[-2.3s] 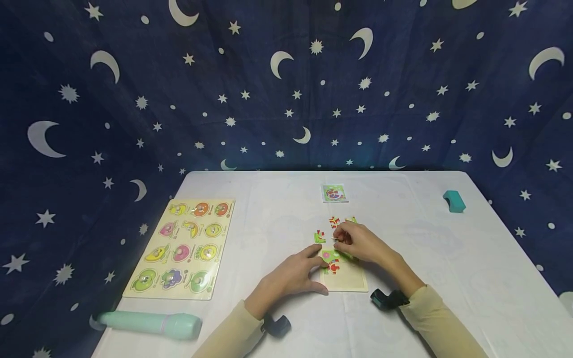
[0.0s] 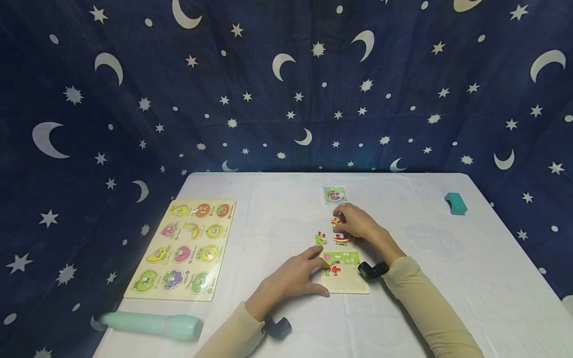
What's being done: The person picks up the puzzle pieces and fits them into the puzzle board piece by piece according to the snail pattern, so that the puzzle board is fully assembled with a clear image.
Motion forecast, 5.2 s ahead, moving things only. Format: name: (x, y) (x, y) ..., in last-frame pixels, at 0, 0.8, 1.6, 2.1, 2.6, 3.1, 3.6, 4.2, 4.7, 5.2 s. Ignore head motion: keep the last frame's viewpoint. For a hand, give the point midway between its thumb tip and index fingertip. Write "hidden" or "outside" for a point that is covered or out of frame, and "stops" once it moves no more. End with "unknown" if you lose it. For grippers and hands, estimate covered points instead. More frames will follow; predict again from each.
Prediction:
red and white patterned jigsaw piece: (337, 223) (335, 219) (336, 221) (339, 223) (342, 230) (348, 248) (343, 262) (343, 271) stops
right hand: (336, 223) (335, 221) (338, 220) (342, 223) (346, 230) (350, 244) (348, 262) (347, 269) (342, 271) (341, 271)

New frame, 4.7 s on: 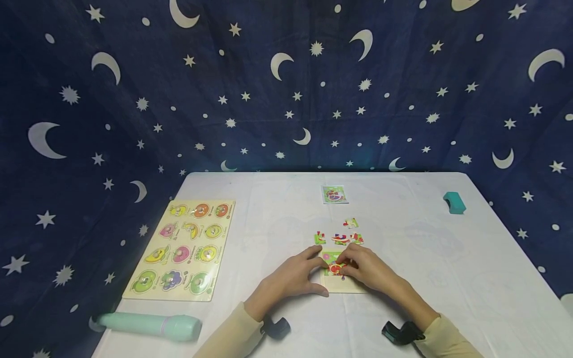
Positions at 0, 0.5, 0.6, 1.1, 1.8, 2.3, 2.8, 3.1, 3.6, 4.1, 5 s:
right hand: (341, 270) (340, 271) (340, 270) (348, 246) (356, 228) (358, 223) (356, 222) (354, 222) (356, 222) stops

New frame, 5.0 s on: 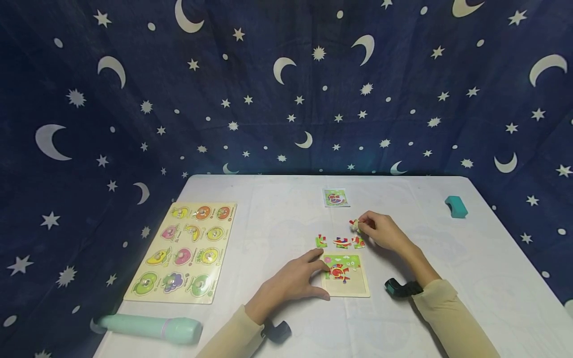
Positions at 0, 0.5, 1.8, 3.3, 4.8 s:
pale green jigsaw piece with red tip: (355, 226) (357, 238) (355, 270) stops
right hand: (361, 226) (362, 237) (357, 270) (356, 275) (349, 246)

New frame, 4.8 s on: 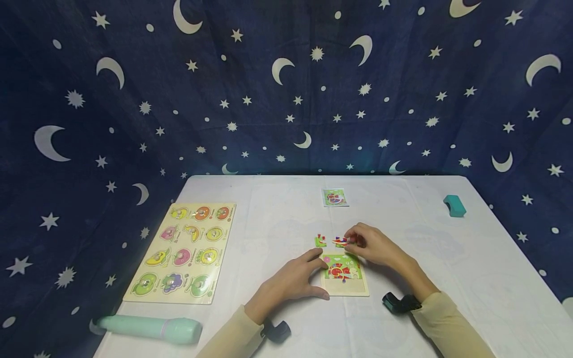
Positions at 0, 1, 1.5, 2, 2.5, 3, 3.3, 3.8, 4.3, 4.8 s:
green corner jigsaw piece with red tab: (321, 242) (321, 242) (321, 241) (322, 239) (321, 238) (324, 239) (329, 240) (336, 249) (334, 269) (332, 279)
right hand: (348, 245) (324, 241) (322, 239) (324, 240) (323, 239) (326, 236) (331, 238) (339, 247) (339, 265) (336, 275)

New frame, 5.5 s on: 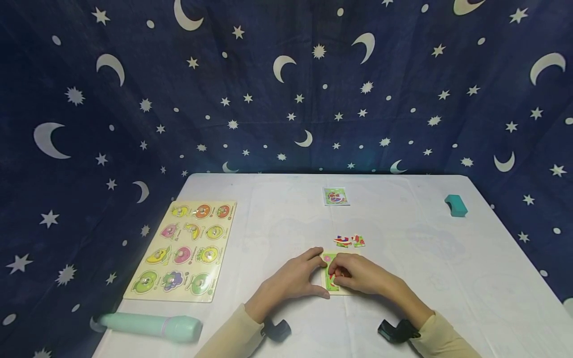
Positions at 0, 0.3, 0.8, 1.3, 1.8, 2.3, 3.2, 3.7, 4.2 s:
right hand: (335, 280) (334, 282) (334, 282) (334, 281) (334, 281) (335, 275) (342, 246) (343, 243) (343, 242)

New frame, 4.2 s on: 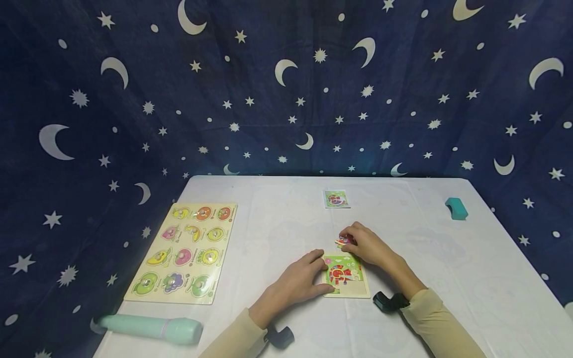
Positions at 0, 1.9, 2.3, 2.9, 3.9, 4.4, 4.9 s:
purple and red striped jigsaw piece: (344, 242) (344, 265) (345, 275) (346, 281) stops
right hand: (344, 244) (347, 266) (348, 276) (347, 284) (345, 288) (345, 288) (347, 283)

